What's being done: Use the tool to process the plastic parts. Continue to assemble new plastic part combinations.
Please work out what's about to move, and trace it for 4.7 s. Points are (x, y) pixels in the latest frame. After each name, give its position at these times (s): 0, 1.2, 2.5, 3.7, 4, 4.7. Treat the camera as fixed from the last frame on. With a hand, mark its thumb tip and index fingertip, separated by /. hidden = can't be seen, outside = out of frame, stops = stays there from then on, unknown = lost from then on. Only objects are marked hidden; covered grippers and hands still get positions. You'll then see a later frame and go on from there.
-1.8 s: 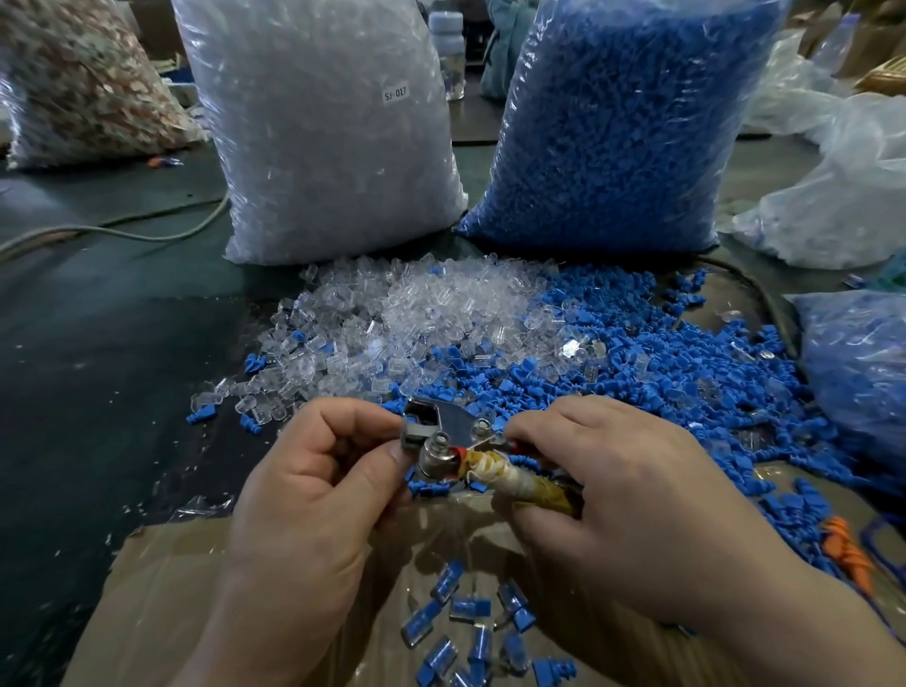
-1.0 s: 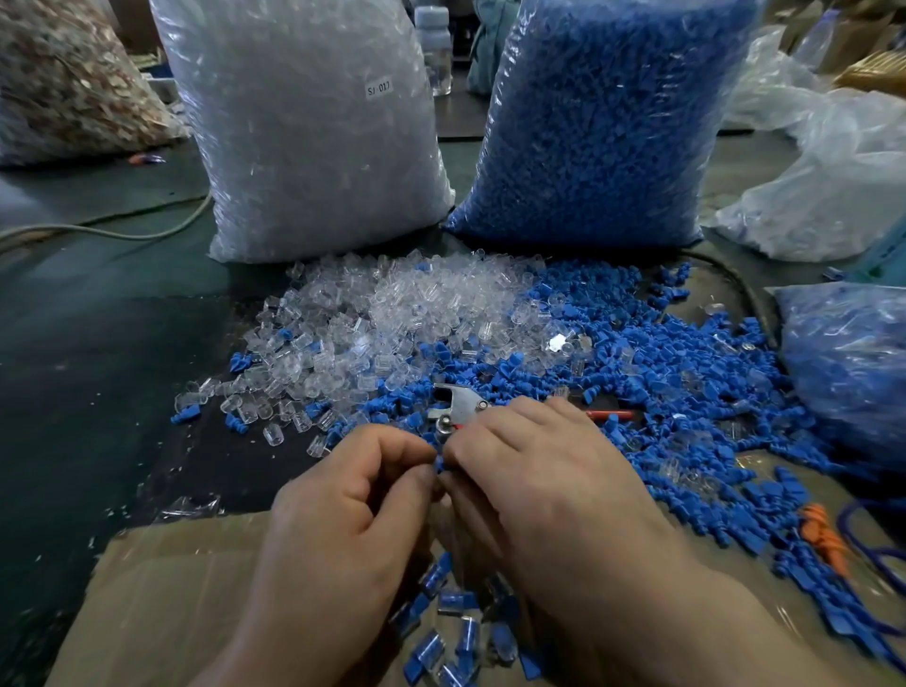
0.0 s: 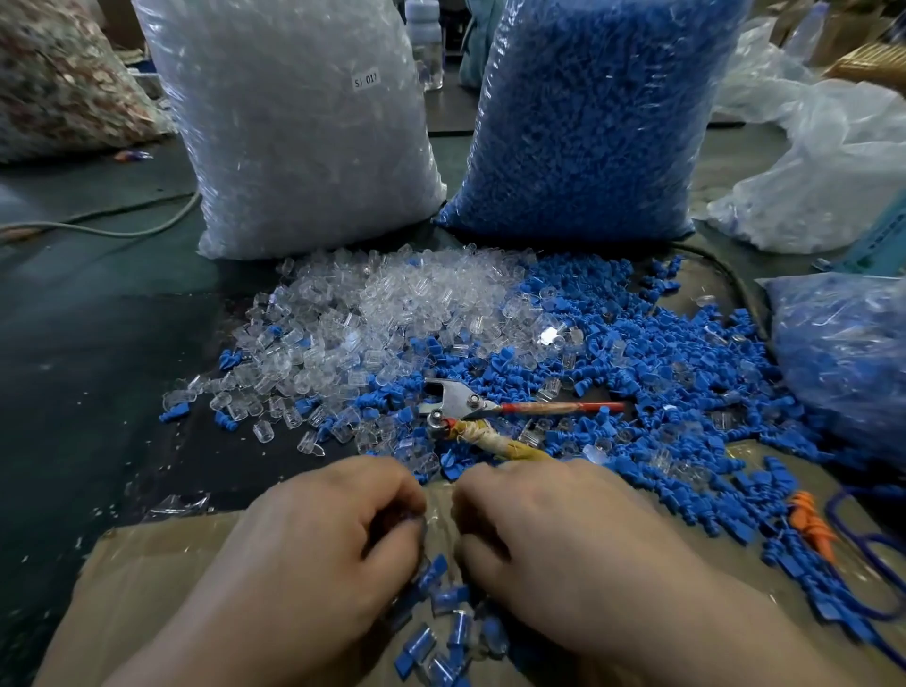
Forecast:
pliers with red and taped yellow handles: (490, 421) (490, 421) (490, 421) (490, 421) (473, 392) (461, 386)
small blue plastic piece: hidden hidden (430, 453) (419, 457) (407, 452) (364, 430)
left hand: (426, 532)/(434, 495) (418, 475)/(423, 457) (415, 468)/(417, 437) (431, 478)/(419, 446) (408, 488)/(403, 455) (363, 455)/(359, 438)
right hand: (443, 519)/(462, 513) (421, 458)/(439, 465) (426, 456)/(426, 416) (433, 458)/(417, 427) (487, 441)/(506, 347) (504, 450)/(492, 358)

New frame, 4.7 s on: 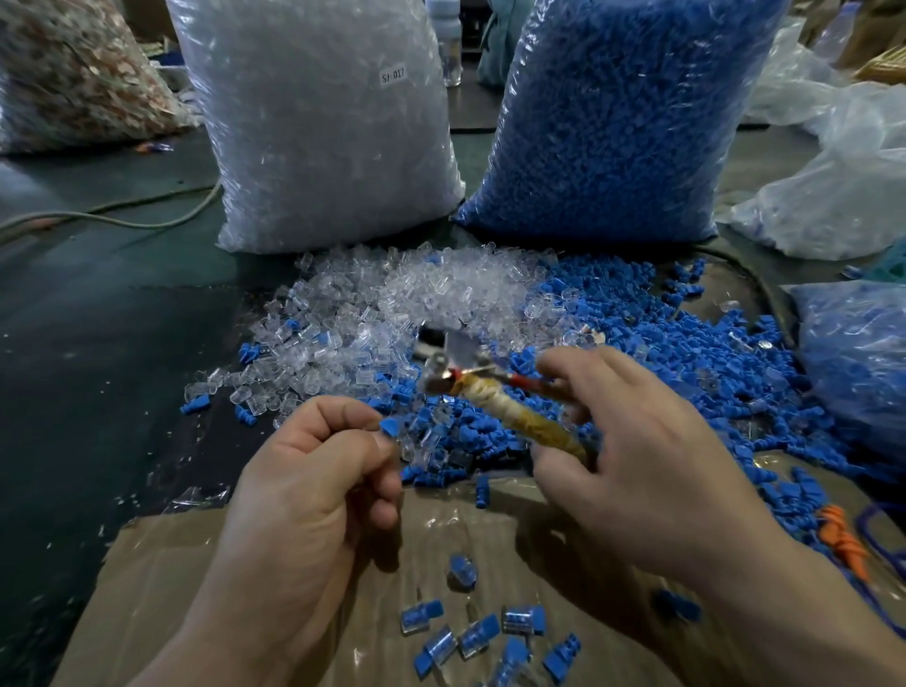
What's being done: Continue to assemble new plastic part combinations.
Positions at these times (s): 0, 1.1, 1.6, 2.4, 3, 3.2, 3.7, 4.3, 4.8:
pliers with red and taped yellow handles: (490, 385) (474, 431) (508, 395) stops
small blue plastic piece: (391, 426) (386, 413) (434, 455) (461, 470) hidden hidden hidden hidden hidden
left hand: (388, 451)/(387, 435) (383, 430)/(381, 416) (423, 454)/(429, 444) (453, 449)/(456, 475) (470, 580)/(476, 566) (472, 547)/(445, 548) (440, 475)/(436, 456) (456, 478)/(459, 456) (454, 483)/(455, 465)
right hand: (534, 452)/(520, 357) (507, 486)/(488, 429) (504, 418)/(530, 363) (466, 453)/(494, 496) (450, 467)/(479, 461) (473, 477)/(489, 484) (465, 459)/(474, 473) (461, 440)/(464, 450) (466, 428)/(465, 443)

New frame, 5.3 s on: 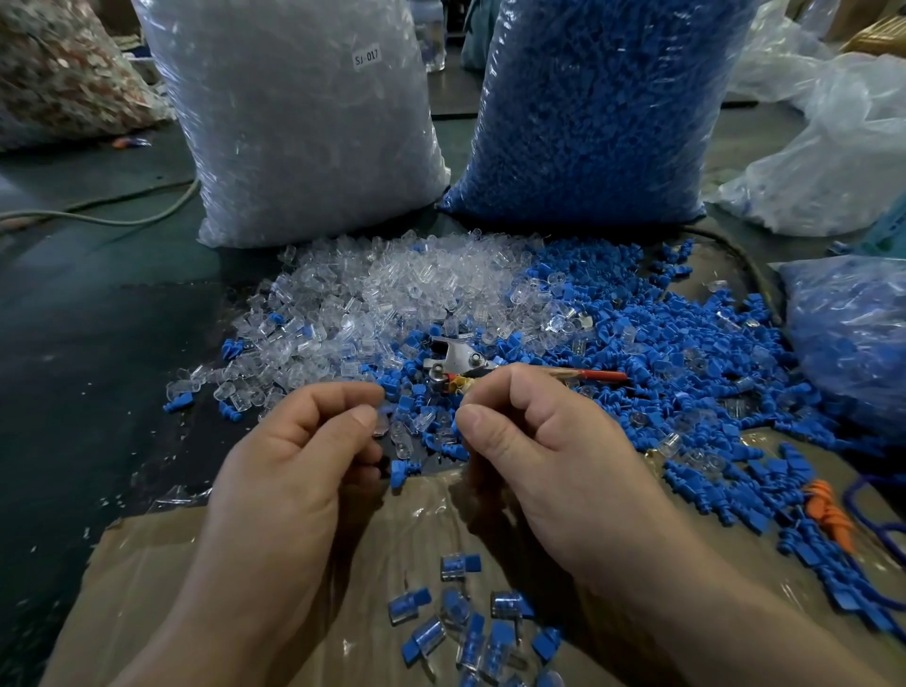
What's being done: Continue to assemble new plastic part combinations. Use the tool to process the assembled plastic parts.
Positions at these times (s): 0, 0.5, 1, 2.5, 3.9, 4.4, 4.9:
pliers with red and taped yellow handles: (481, 367) (481, 367) (481, 367) (453, 411) (502, 377) stops
small blue plastic piece: (457, 418) (451, 424) (431, 444) (361, 401) (419, 444) (438, 443) (468, 493)
small clear plastic shell: (379, 418) (410, 448) (424, 450) hidden hidden hidden hidden
left hand: (365, 415)/(380, 394) (407, 450)/(410, 432) (428, 471)/(434, 445) (363, 417)/(362, 404) (409, 446)/(412, 430) (410, 449)/(427, 424) (471, 510)/(460, 478)
right hand: (464, 409)/(461, 419) (458, 428)/(453, 430) (441, 456)/(429, 449) (517, 472)/(475, 372) (495, 418)/(527, 349) (446, 441)/(468, 468) (470, 477)/(509, 531)

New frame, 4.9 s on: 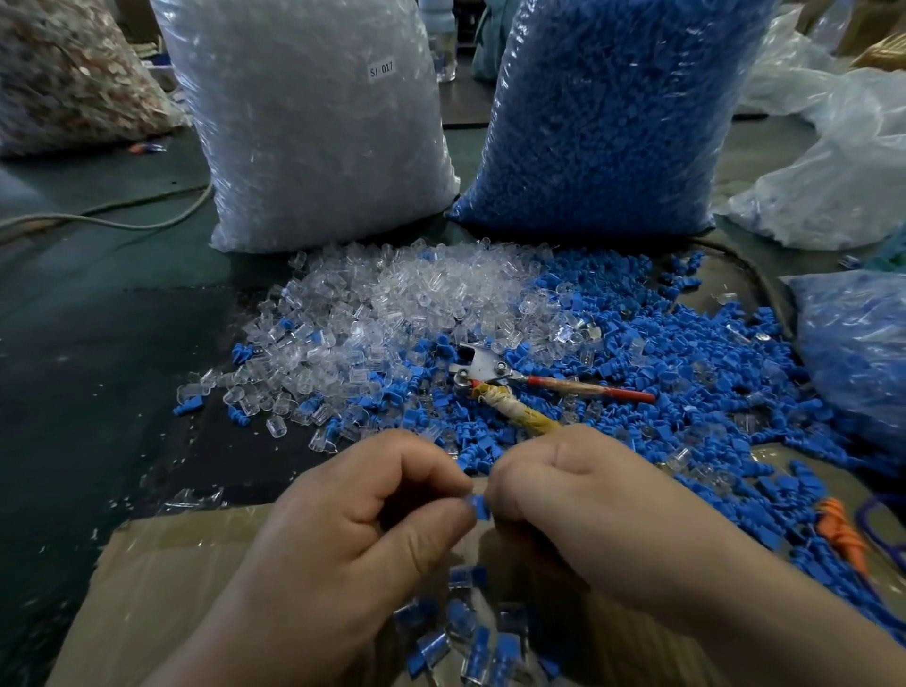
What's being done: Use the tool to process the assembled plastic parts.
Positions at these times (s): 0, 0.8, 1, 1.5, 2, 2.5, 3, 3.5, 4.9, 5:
pliers with red and taped yellow handles: (515, 391) (515, 391) (515, 391) (515, 391) (515, 391) (515, 391) (515, 391) (515, 391) (504, 360) (497, 395)
small blue plastic piece: (478, 506) (449, 531) (449, 531) (449, 531) (449, 531) hidden hidden hidden hidden hidden
small blue plastic piece: hidden hidden hidden (468, 428) (451, 457) (483, 439) (453, 455) (439, 461) (397, 431) (396, 430)
small clear plastic shell: hidden hidden hidden (394, 436) (395, 429) (420, 451) (436, 457) hidden hidden hidden
left hand: (482, 525)/(471, 491) (438, 474)/(437, 425) (424, 477)/(435, 433) (414, 462)/(405, 419) (377, 415)/(398, 419) (405, 455)/(412, 456) (424, 460)/(429, 442) (436, 469)/(442, 457) (391, 448)/(391, 438) (387, 449)/(390, 435)
right hand: (480, 490)/(518, 545) (438, 455)/(440, 438) (453, 451)/(443, 445) (463, 427)/(459, 439) (439, 459)/(430, 439) (470, 459)/(453, 433) (444, 457)/(428, 431) (453, 464)/(421, 443) (532, 424)/(527, 337) (526, 452)/(507, 372)

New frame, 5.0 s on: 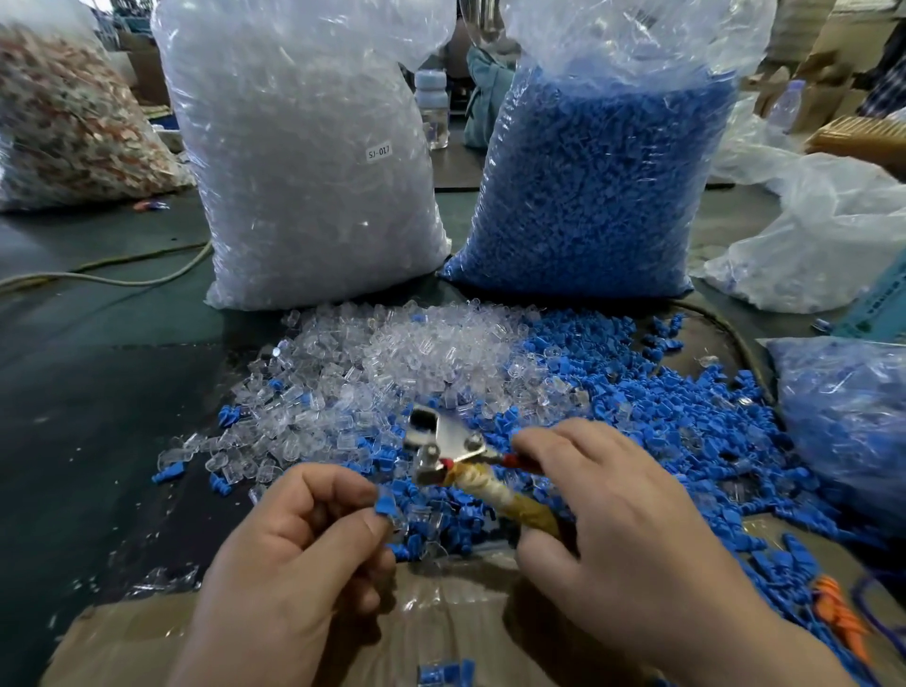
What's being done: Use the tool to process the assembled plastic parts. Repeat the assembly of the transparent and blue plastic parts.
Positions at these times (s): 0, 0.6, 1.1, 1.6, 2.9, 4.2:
pliers with red and taped yellow handles: (484, 469) (466, 516) (472, 519) (466, 528) (494, 470) (494, 470)
small blue plastic piece: (384, 503) (381, 500) (384, 494) (388, 503) (432, 531) hidden
left hand: (374, 522)/(377, 511) (381, 523)/(386, 509) (370, 524)/(378, 504) (375, 538)/(387, 508) (406, 535)/(431, 530) (420, 542)/(422, 511)
right hand: (513, 530)/(495, 444) (506, 579)/(458, 459) (499, 576)/(475, 505) (493, 575)/(476, 520) (445, 540)/(461, 554) (438, 533)/(438, 532)

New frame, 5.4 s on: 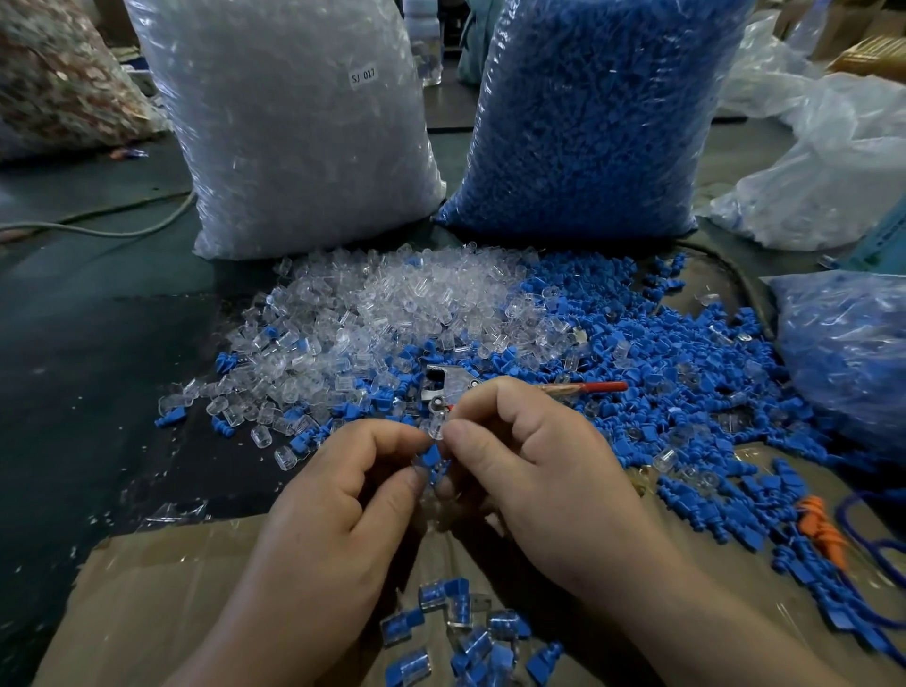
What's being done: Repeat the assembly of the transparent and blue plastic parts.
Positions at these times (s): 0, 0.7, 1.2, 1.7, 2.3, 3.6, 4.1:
pliers with red and taped yellow handles: (470, 381) (470, 381) (470, 381) (470, 381) (470, 381) (470, 381) (486, 405)
blue and clear plastic assembly: (429, 459) (446, 552) stops
small clear plastic shell: (439, 421) (479, 402) (414, 442) (420, 451) (428, 461) hidden hidden
small blue plastic piece: hidden hidden hidden hidden (449, 442) (418, 471) (411, 463)
left hand: (425, 476)/(439, 446) (449, 564)/(461, 493) (412, 481)/(417, 461) (395, 463)/(395, 443) (423, 481)/(418, 456) (418, 499)/(431, 470) (411, 479)/(410, 459)
right hand: (443, 428)/(444, 435) (476, 421)/(482, 426) (428, 477)/(428, 480) (437, 473)/(452, 473) (451, 438)/(434, 411) (440, 471)/(414, 456) (498, 450)/(518, 352)

